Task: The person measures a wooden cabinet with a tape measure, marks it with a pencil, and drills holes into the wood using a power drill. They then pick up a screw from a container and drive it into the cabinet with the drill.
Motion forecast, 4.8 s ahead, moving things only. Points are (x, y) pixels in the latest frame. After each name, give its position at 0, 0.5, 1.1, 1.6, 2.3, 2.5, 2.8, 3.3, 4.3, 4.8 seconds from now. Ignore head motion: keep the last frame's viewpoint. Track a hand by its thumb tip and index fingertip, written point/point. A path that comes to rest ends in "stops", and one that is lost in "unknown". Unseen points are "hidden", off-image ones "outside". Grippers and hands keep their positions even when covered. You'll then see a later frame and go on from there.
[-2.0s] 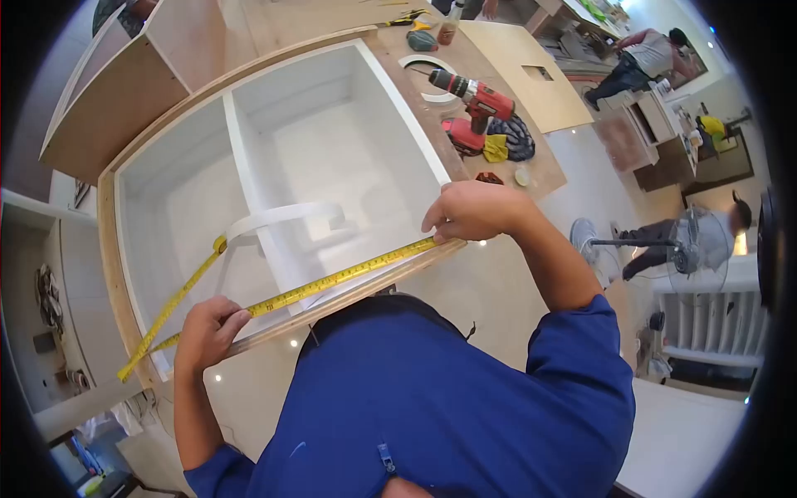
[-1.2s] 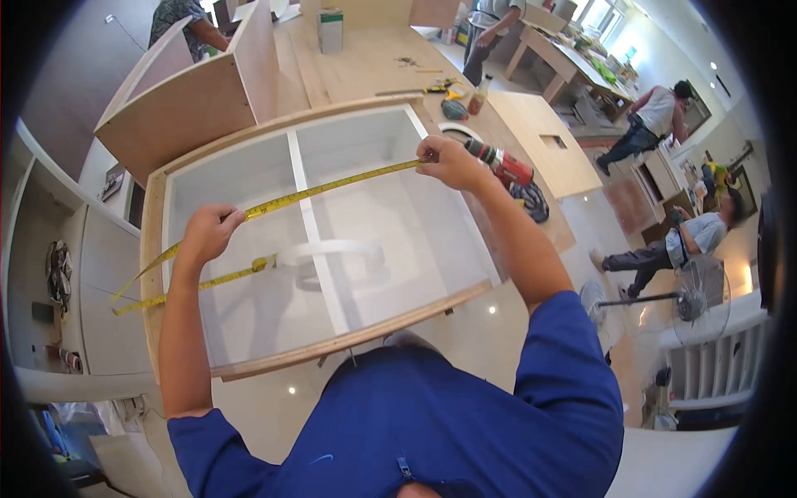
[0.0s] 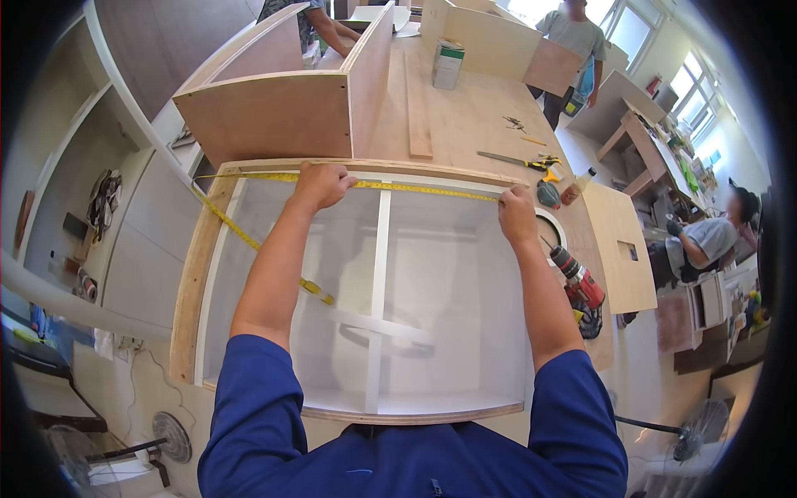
yellow tape measure: (369, 184) (368, 184) (367, 185) (366, 184) (367, 185) (367, 185) (366, 188) (342, 392) (346, 403) (345, 405)
left hand: (354, 179)/(341, 188) (354, 178)/(341, 188) (354, 179)/(343, 187) (354, 179)/(344, 187) (354, 180)/(343, 187) (354, 180)/(344, 187) (350, 181)/(336, 186) (316, 388)/(316, 386) (324, 399)/(325, 397) (324, 402)/(322, 401)

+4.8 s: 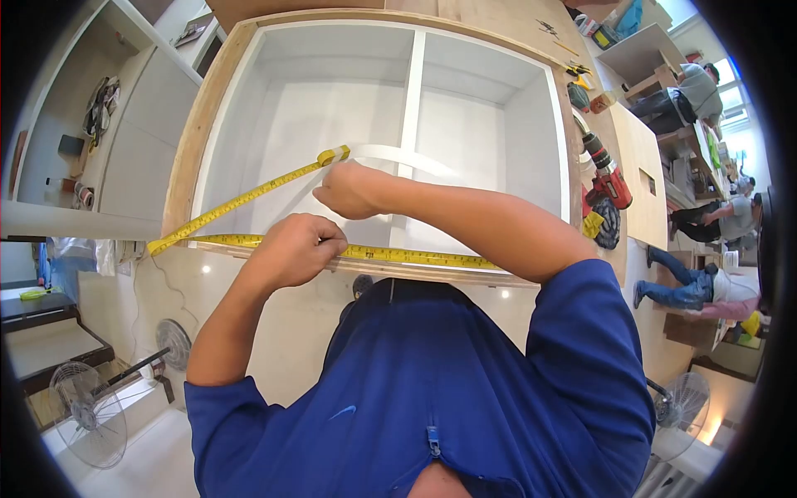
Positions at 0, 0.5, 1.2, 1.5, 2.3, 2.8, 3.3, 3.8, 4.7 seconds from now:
yellow tape measure: (364, 253) (363, 250) (365, 248) (366, 248) (364, 248) (364, 244) (341, 226) (359, 159) (325, 188)
left hand: (339, 246)/(336, 248) (339, 247)/(336, 247) (339, 247)/(336, 245) (340, 244)/(337, 243) (341, 245)/(338, 244) (342, 245)/(338, 244) (331, 238)/(329, 234) (343, 196)/(364, 170) unknown
right hand: (324, 200)/(331, 196) (309, 197)/(336, 207) (326, 176)/(351, 205) (335, 179)/(362, 209) (429, 100)/(437, 141) (575, 137)/(565, 166) (491, 277)/(496, 287) (582, 331)/(575, 336) unknown

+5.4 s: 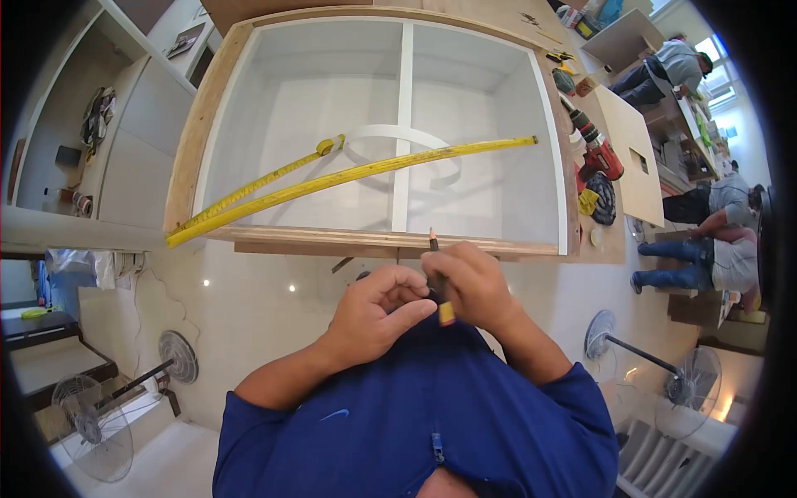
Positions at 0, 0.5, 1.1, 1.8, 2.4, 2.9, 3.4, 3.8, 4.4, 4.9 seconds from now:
red cordless drill: (601, 153) (601, 153) (601, 153) (601, 153) (601, 153) (601, 153) (598, 144) (697, 168) (315, 402) (323, 420)
black pencil with yellow end: (440, 280) (445, 251) (446, 250) (447, 248) (442, 220) (492, 453) hidden hidden hidden hidden
left hand: (422, 303)/(419, 284) (381, 250)/(386, 228) (383, 248)/(386, 228) (382, 248)/(387, 229) (420, 272)/(423, 252) (466, 435)/(523, 402) unknown
right hand: (439, 266)/(430, 254) (425, 248)/(423, 236) (421, 246)/(422, 238) (421, 245)/(420, 238) (440, 256)/(429, 219) (623, 164)/(638, 143) (595, 156)/(595, 139) (688, 173)/(695, 153) (340, 428)/(324, 353) (346, 183)/(365, 207)

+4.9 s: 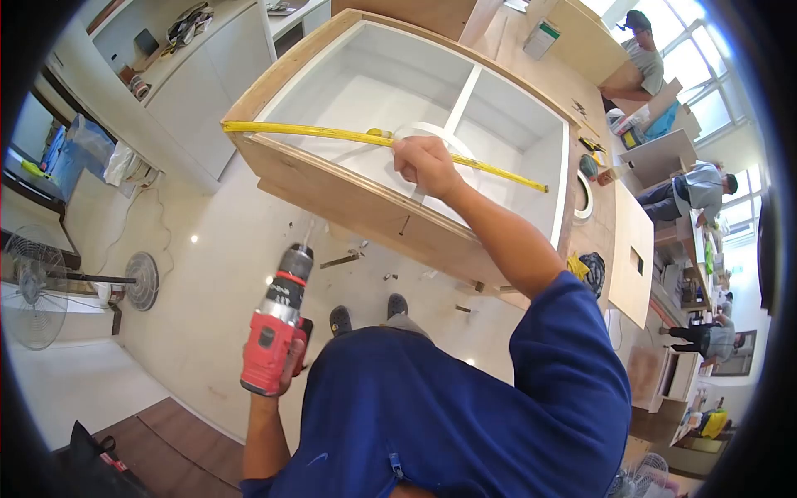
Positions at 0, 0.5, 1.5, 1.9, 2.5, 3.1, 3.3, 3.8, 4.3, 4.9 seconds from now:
red cordless drill: (273, 342) (334, 347) (346, 339) (355, 344) stops
left hand: (300, 341)/(290, 327) (355, 345)/(343, 333) (364, 334)/(353, 323) (369, 335)/(362, 324) stops
right hand: (397, 135)/(401, 162) (419, 172)/(417, 170) (409, 174)/(425, 181) (407, 175)/(425, 183) (405, 174)/(421, 186) (413, 194)/(418, 188) (414, 202)/(414, 191) (403, 142)/(420, 168) (424, 121)/(442, 144) (404, 167)/(425, 177)

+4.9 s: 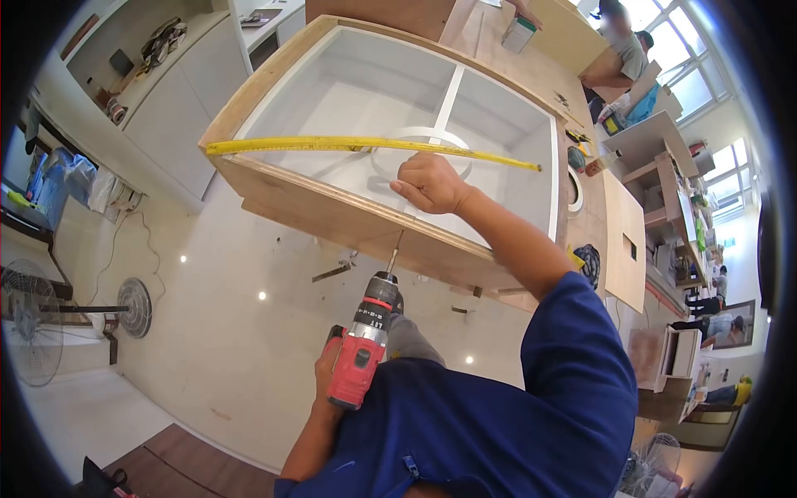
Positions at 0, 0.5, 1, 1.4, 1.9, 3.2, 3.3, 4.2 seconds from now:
red cordless drill: (359, 361) (363, 363) (367, 366) (368, 361) (366, 351) (243, 340) (223, 342) (219, 326)
curved white edge-banding strip: (433, 132) (433, 132) (433, 132) (433, 132) (433, 132) (563, 170) (541, 220) (424, 218)
left hand: (370, 359)/(366, 350) (374, 360)/(368, 348) (375, 364)/(368, 347) (377, 358)/(370, 343) (376, 348)/(372, 338) (304, 323)/(282, 282) (285, 327)/(265, 287) (248, 338)/(243, 312)
right hand: (394, 180)/(416, 188) (393, 185)/(413, 191) (393, 185)/(412, 191) (393, 185)/(412, 191) (393, 185)/(411, 191) (558, 214)/(556, 168) (526, 260)/(530, 206) (423, 220)/(429, 189)

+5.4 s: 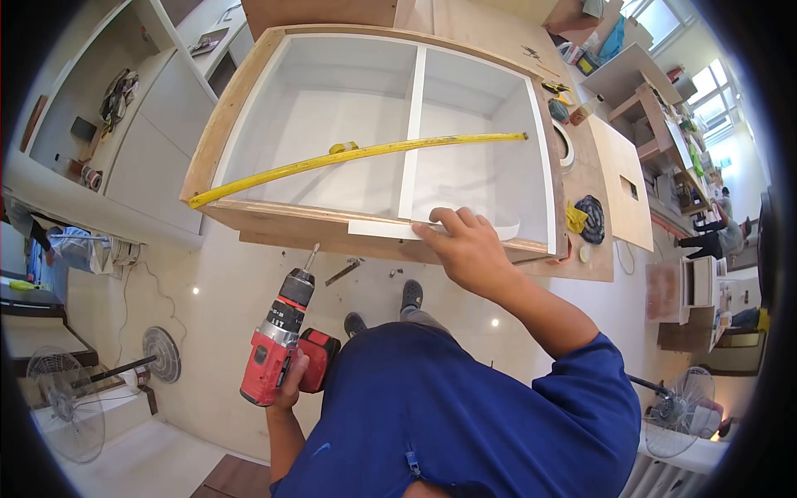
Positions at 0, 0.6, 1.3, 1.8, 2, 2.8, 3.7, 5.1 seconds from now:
red cordless drill: (273, 357) (271, 352) (270, 352) (294, 351) (285, 347) (316, 352) (339, 374) (380, 351)
curved white edge-banding strip: (430, 232) (427, 229) (423, 229) (428, 229) (429, 230) (495, 185) (471, 153) (471, 153)
left hand: (301, 360)/(289, 340) (302, 353)/(297, 355) (299, 355)/(294, 347) (321, 352)/(312, 332) (316, 345)/(309, 333) (339, 349)/(331, 338) (357, 365)/(343, 351) (394, 357)/(378, 331)
right hand: (444, 246)/(422, 226) (430, 246)/(409, 224) (420, 236)/(405, 222) (419, 247)/(400, 222) (419, 248)/(403, 222) (440, 200)/(447, 196) (360, 164)/(376, 181) (365, 192)/(392, 194)

